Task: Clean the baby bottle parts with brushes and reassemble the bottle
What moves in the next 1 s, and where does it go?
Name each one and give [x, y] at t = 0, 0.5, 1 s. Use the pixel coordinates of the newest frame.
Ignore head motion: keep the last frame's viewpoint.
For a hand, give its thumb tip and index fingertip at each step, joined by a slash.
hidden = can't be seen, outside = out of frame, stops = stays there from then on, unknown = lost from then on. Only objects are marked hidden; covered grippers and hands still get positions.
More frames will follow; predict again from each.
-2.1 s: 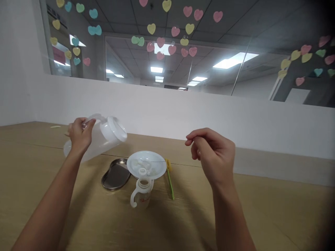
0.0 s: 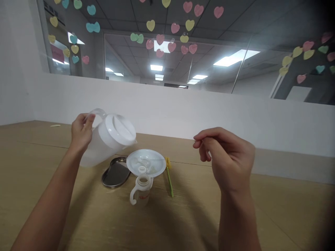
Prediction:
translucent pitcher with white lid: [106, 139] [98, 148] [97, 149]
left hand: [94, 115]/[94, 118] [80, 127]/[81, 134] [76, 133]/[82, 136]

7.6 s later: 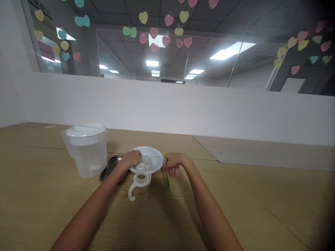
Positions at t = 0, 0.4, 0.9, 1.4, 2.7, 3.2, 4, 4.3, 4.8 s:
yellow sponge brush with green handle: [167, 174] [171, 171] [185, 141] [173, 142] [174, 142] [177, 143] [164, 132] [166, 134] [170, 134]
clear dome bottle cap: [147, 162] [147, 162] [147, 162] [147, 162] [147, 162] [149, 161] [132, 117] [141, 125] [135, 122]
bottle straw with white weight: [142, 159] [143, 158] [149, 140] [149, 145] [116, 169] [114, 171] stops
left hand: [143, 157]/[140, 158] [142, 154]/[142, 154] [145, 139]/[148, 137] [150, 138]/[151, 139] [126, 156]/[126, 155] [146, 164]/[151, 156] [128, 118]/[132, 113] [141, 123]/[140, 121] [134, 129]/[130, 115]
right hand: [166, 172]/[165, 173] [168, 177]/[172, 176] [184, 146]/[184, 147] [173, 148]/[169, 146] [177, 149]/[171, 146] [177, 150]/[169, 148] [174, 141]/[164, 134] [175, 142]/[165, 135] [178, 139]/[168, 133]

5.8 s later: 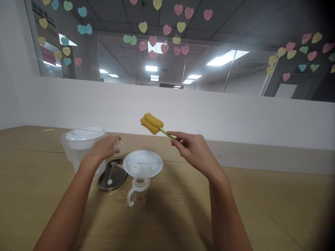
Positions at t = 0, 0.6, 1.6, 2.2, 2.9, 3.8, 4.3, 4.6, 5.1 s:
yellow sponge brush with green handle: [164, 132] [164, 134] [164, 137] [166, 135] [166, 137] [167, 141] [169, 133] [169, 137] [171, 135]
white screw collar ring: [135, 168] [135, 168] [140, 136] [139, 148] hidden [140, 169] stops
clear silicone nipple: [149, 169] [149, 169] [149, 169] [149, 169] hidden [141, 133] stops
clear dome bottle cap: [119, 146] [121, 173] stops
left hand: [118, 151]/[121, 142] [121, 175]/[123, 168] [141, 134]/[140, 136] [140, 151]/[140, 144] [149, 168]/[151, 166] [139, 129]/[138, 133] [137, 128]/[135, 134] [139, 129]/[137, 134] [138, 128]/[137, 130]

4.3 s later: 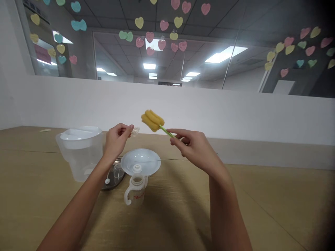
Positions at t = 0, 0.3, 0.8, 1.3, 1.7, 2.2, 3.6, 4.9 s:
yellow sponge brush with green handle: [165, 130] [165, 135] [168, 132] [161, 140] [160, 141] [156, 143] [165, 136] [165, 138]
clear silicone nipple: [135, 131] [136, 132] [136, 130] [135, 128] [134, 129] [131, 133] [123, 134] [115, 176]
left hand: [133, 126]/[132, 132] [135, 127]/[133, 133] [134, 126]/[134, 128] [135, 127]/[135, 124] [134, 127]/[135, 124] [133, 134]/[135, 128] [121, 132]/[123, 130] [126, 159]/[122, 163]
right hand: [172, 140]/[164, 133] [171, 140]/[163, 133] [172, 139]/[165, 132] [167, 145]/[159, 137] [169, 147]/[160, 142] [165, 148]/[156, 142] [173, 142]/[167, 137] [172, 144]/[165, 138]

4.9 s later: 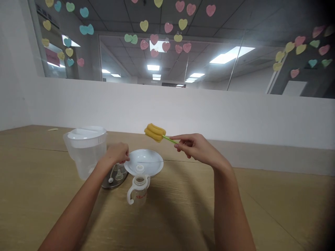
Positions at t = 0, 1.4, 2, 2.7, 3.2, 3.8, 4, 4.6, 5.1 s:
yellow sponge brush with green handle: [168, 139] [165, 136] [171, 135] [172, 133] [172, 133] [172, 134] [172, 134] [165, 129] [154, 134]
clear baby bottle with white handles: [140, 190] [140, 190] [140, 190] [140, 190] [140, 190] [140, 190] [138, 192] [146, 150] [143, 134]
white screw collar ring: [140, 168] [135, 127] [138, 128] [131, 143] [118, 173] [118, 174] stops
left hand: [129, 160]/[125, 163] [130, 121]/[135, 127] [137, 126]/[136, 125] [134, 145]/[133, 138] [121, 173]/[123, 168] [150, 182]/[148, 170] [141, 197]/[152, 178] [138, 151]/[140, 128] [145, 136]/[132, 114]
right hand: [176, 145]/[169, 139] [173, 143]/[166, 137] [176, 140]/[170, 135] [177, 138]/[172, 133] [177, 139]/[171, 134] [177, 139]/[172, 134] [177, 139]/[172, 134] [168, 134]/[163, 128] [155, 133]/[157, 128]

